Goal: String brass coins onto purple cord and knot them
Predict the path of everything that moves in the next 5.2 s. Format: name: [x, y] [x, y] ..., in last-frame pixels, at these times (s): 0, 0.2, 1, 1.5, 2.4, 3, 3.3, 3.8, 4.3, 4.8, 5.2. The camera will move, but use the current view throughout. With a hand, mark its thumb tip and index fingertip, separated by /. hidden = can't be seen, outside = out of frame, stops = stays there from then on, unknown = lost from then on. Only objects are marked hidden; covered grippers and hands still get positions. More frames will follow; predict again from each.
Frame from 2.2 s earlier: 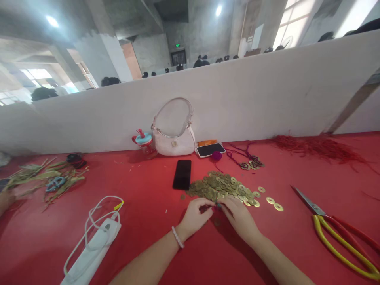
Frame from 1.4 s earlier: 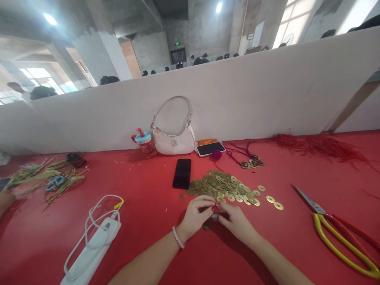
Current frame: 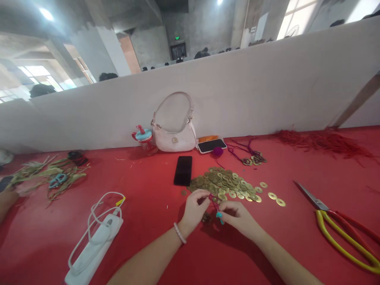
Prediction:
right hand: [216, 213]/[221, 221] [215, 212]/[219, 221] [218, 208]/[223, 217] [216, 211]/[223, 219] [217, 210]/[227, 221] [218, 208]/[227, 221] [218, 209]/[225, 222] [218, 209]/[224, 223] [218, 208]/[224, 223] [217, 207]/[216, 211] [218, 209]/[216, 210]

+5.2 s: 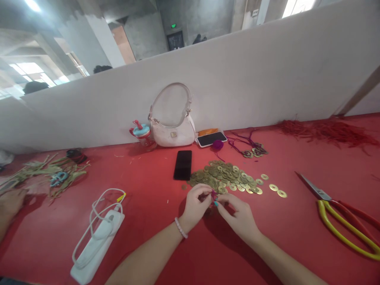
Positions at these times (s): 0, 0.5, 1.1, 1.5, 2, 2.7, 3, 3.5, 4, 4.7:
left hand: [211, 195]/[215, 195] [212, 196]/[216, 196] [214, 197]/[217, 197] [213, 196]/[217, 196] [211, 193]/[214, 193] [218, 202]/[221, 203] [218, 201]/[221, 201] [214, 195]/[217, 194] [207, 188]/[210, 187] [214, 196]/[216, 196]
right hand: [219, 202]/[217, 203] [219, 200]/[214, 190] [219, 199]/[215, 194] [221, 198]/[219, 199] [224, 192]/[221, 191] [227, 192]/[223, 193] [222, 194]/[218, 195] [223, 194]/[218, 193] [226, 201]/[224, 206] [223, 195]/[216, 192]

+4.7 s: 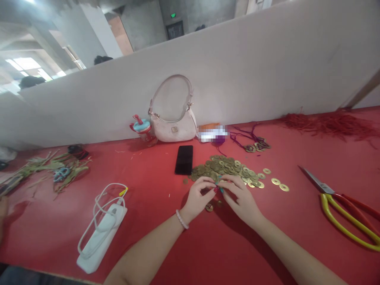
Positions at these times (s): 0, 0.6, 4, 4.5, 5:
right hand: [225, 189]/[217, 186] [230, 171]/[222, 165] unknown

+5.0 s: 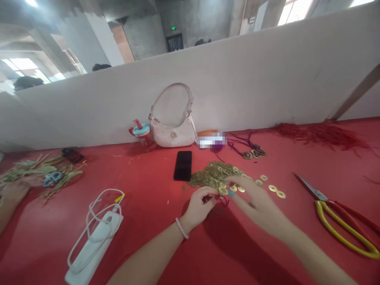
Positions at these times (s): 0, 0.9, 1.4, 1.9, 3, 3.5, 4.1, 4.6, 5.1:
purple cord strung with brass coins: [221, 202] [217, 204] [219, 206] [221, 208] [217, 204] [217, 205] [215, 204] [215, 205] [210, 203]
left hand: [216, 198]/[220, 197] [220, 200]/[222, 202] [220, 201]/[225, 203] [223, 205]/[228, 207] [214, 202]/[219, 201] [216, 201]/[219, 200] [213, 202]/[217, 199] [214, 200]/[218, 197] [208, 191]/[210, 188]
right hand: [231, 192]/[225, 182] [226, 196]/[220, 196] [225, 194]/[220, 196] [226, 194]/[222, 194] [226, 200]/[221, 195] [226, 200]/[220, 194] [230, 201]/[225, 199] [229, 200]/[224, 199] [227, 201]/[220, 199]

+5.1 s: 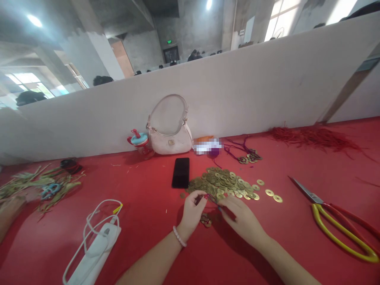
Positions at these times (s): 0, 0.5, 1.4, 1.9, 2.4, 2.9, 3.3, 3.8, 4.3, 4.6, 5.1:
purple cord strung with brass coins: [208, 211] [210, 212] [214, 212] [214, 211] [214, 210] [218, 213] [216, 214] [210, 209] stops
left hand: [206, 197]/[207, 195] [209, 199]/[211, 197] [217, 206]/[217, 203] [216, 207]/[217, 204] [216, 205]/[216, 204] [220, 212]/[221, 213] [220, 213]/[221, 213] [208, 199]/[212, 197] [207, 198]/[210, 195] [208, 198]/[211, 196] [211, 202]/[215, 201]
right hand: [224, 208]/[217, 206] [221, 217]/[215, 223] [222, 204]/[219, 205] [223, 205]/[217, 205] [225, 206]/[219, 206] [226, 204]/[221, 204] [223, 207]/[221, 209] [218, 218]/[211, 217] [218, 214]/[218, 215] [221, 209]/[221, 213] [220, 210]/[221, 215]

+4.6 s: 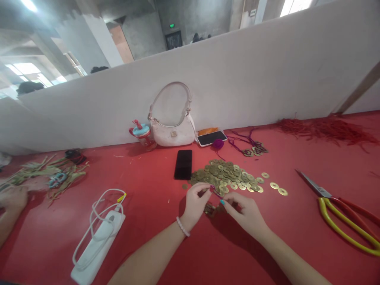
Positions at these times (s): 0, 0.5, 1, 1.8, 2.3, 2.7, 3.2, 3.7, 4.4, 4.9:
purple cord strung with brass coins: [213, 200] [215, 200] [217, 201] [229, 205] [224, 205] [218, 200] [214, 201] [217, 202] [223, 205] [224, 211]
left hand: [211, 190]/[214, 188] [213, 193]/[217, 193] [217, 198]/[222, 198] [225, 210]/[231, 211] [223, 205]/[226, 205] [219, 197]/[220, 196] [213, 191]/[215, 189] [220, 197]/[222, 197] [223, 202]/[226, 203] [224, 209]/[230, 212]
right hand: [224, 201]/[223, 205] [223, 201]/[223, 206] [223, 197]/[225, 199] [235, 186]/[235, 188] [228, 188]/[226, 189] [223, 199]/[221, 189] [228, 205]/[219, 196] [226, 196]/[221, 196] [227, 196]/[223, 193] [228, 194]/[224, 191]

